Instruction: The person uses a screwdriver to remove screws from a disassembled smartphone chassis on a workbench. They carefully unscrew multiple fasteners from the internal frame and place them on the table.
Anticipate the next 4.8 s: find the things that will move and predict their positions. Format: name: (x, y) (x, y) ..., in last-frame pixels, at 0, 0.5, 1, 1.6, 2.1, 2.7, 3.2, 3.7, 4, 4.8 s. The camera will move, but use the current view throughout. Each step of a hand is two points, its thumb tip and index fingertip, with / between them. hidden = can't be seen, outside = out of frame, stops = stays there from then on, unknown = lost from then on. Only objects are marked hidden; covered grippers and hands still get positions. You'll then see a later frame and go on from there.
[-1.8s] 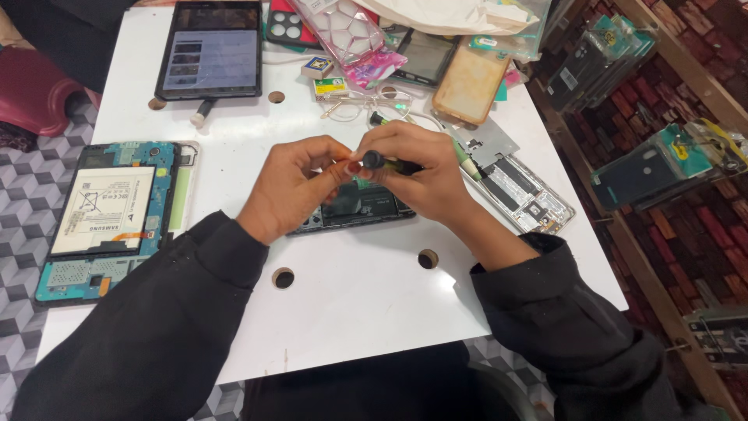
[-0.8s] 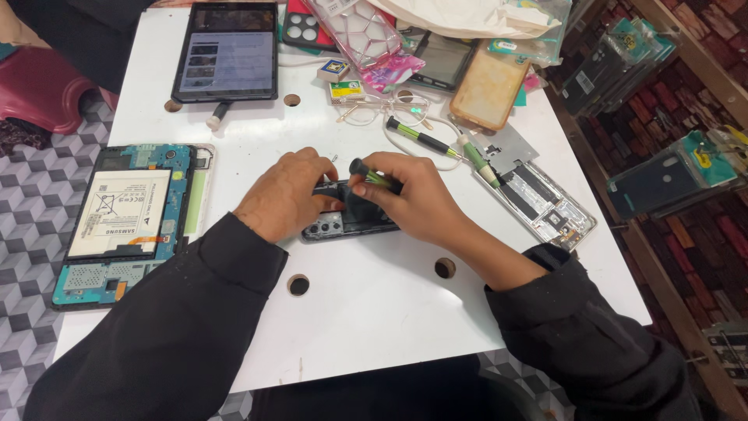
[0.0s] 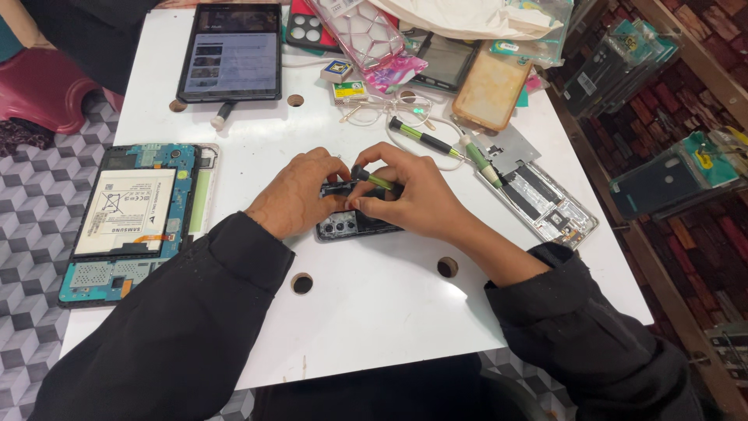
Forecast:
green and black precision screwdriver: (389, 186) (385, 193) (382, 201) (380, 202) (378, 205) (379, 203) (380, 201) (374, 208) (374, 204) (374, 178)
left hand: (349, 206)/(345, 181) (345, 206)/(346, 182) (339, 206)/(344, 182) stops
right hand: (362, 205)/(360, 173) (361, 209)/(357, 168) (357, 220)/(343, 175) (356, 219)/(341, 188) (357, 221)/(341, 197) (355, 219)/(336, 195) (356, 218)/(338, 194) (353, 223)/(342, 198) (349, 215)/(359, 184) (360, 186)/(362, 175)

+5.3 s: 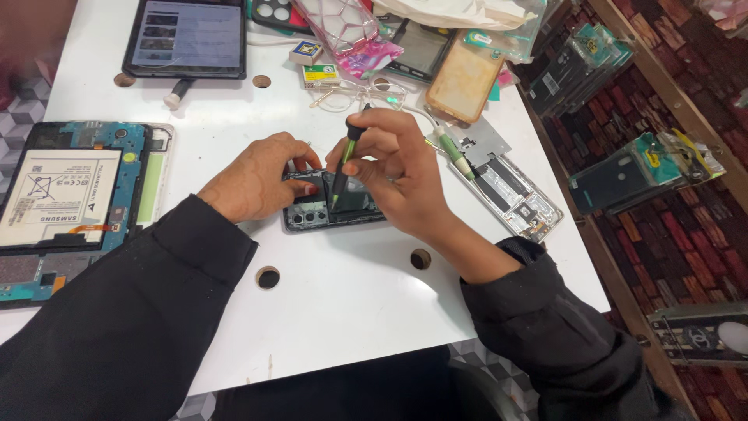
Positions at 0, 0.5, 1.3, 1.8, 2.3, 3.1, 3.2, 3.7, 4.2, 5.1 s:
green and black precision screwdriver: (344, 164) (346, 158) (339, 176) (341, 166) (330, 172) (339, 173) (336, 175) (337, 174) (340, 175) (366, 159)
right hand: (348, 164)/(358, 125) (352, 161)/(364, 121) (317, 203)/(352, 145) (331, 189)/(361, 135) (328, 201)/(347, 150) (331, 185)/(353, 149) (329, 189)/(351, 151) (336, 193)/(355, 158) (331, 194)/(354, 152) (344, 174)/(379, 136)

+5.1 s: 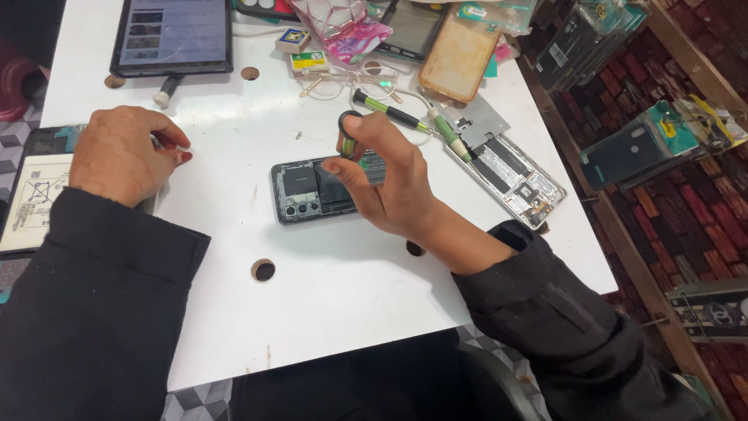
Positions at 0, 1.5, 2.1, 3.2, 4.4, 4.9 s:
green and black precision screwdriver: (347, 147) (337, 168) (345, 166) (370, 126) (331, 167) (331, 166)
left hand: (184, 159)/(181, 145) (297, 172)/(306, 165) (304, 184)/(319, 173) (289, 164)/(290, 144) (325, 246)/(307, 146) (326, 246)/(306, 146)
right hand: (328, 165)/(356, 123) (309, 178)/(313, 153) (321, 171)/(322, 158) (345, 133)/(346, 129) (323, 177)/(319, 166) (325, 177)/(320, 166)

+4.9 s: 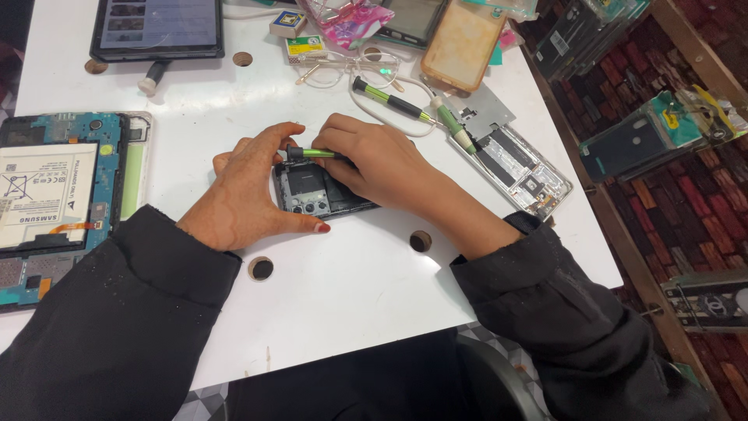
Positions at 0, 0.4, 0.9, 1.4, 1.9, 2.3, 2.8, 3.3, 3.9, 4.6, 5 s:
right hand: (323, 166)/(318, 154) (325, 166)/(319, 155) (324, 165)/(318, 153) (333, 168)/(322, 160) (324, 170)/(318, 159) (320, 171)/(316, 161) (317, 162)/(315, 150) (323, 161)/(321, 152) (329, 164)/(317, 155) (339, 169)/(322, 160) (324, 175)/(328, 166)

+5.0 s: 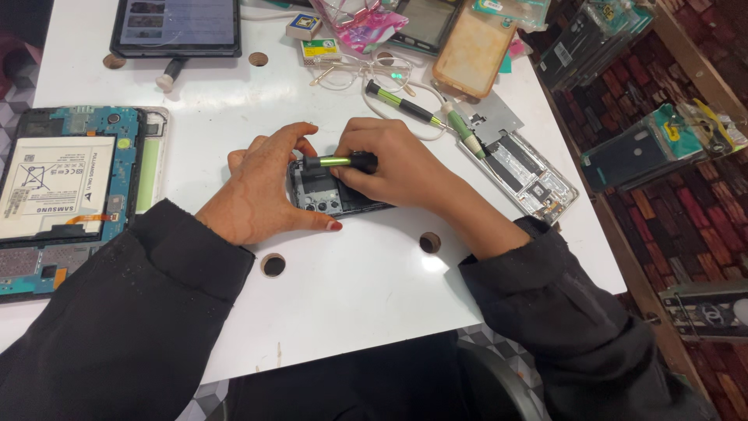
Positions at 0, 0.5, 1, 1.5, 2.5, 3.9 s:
green and black precision screwdriver: (349, 160) (346, 152) (347, 152) (347, 154) (389, 100) (379, 92)
left hand: (335, 235)/(317, 135) (337, 233)/(315, 133) (336, 234)/(315, 134) (334, 234)/(307, 159) (331, 237)/(324, 164) (334, 234)/(322, 149)
right hand: (337, 174)/(340, 165) (335, 162)/(335, 150) (331, 159)/(332, 149) (336, 164)/(333, 152) (377, 98)/(374, 108) (368, 100)/(415, 45)

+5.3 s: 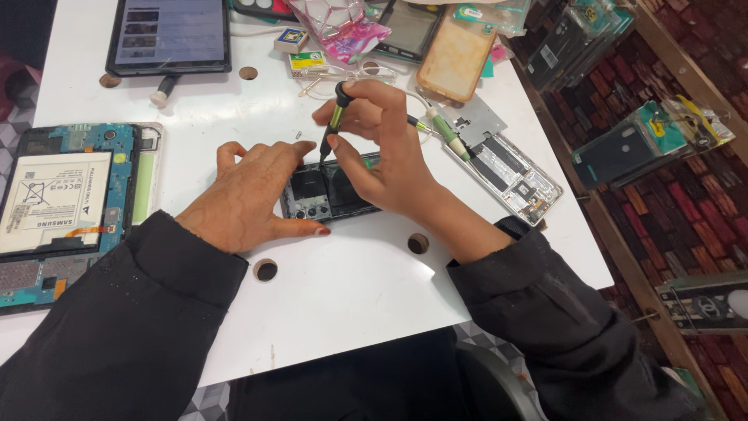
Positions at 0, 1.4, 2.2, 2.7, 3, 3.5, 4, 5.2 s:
green and black precision screwdriver: (332, 127) (316, 129) (324, 136) (330, 129) (333, 124) (330, 131) (332, 132) (334, 123)
left hand: (327, 239)/(309, 147) (326, 237)/(315, 158) (323, 243)/(310, 139) outside (151, 16)/outside (276, 135)/(283, 112) (328, 229)/(314, 172) (329, 237)/(312, 181)
right hand: (335, 139)/(353, 95) (298, 152)/(311, 96) (320, 140)/(331, 105) (316, 141)/(341, 96) (319, 136)/(341, 92) (328, 138)/(335, 92) (332, 136)/(337, 97) (328, 122)/(337, 76)

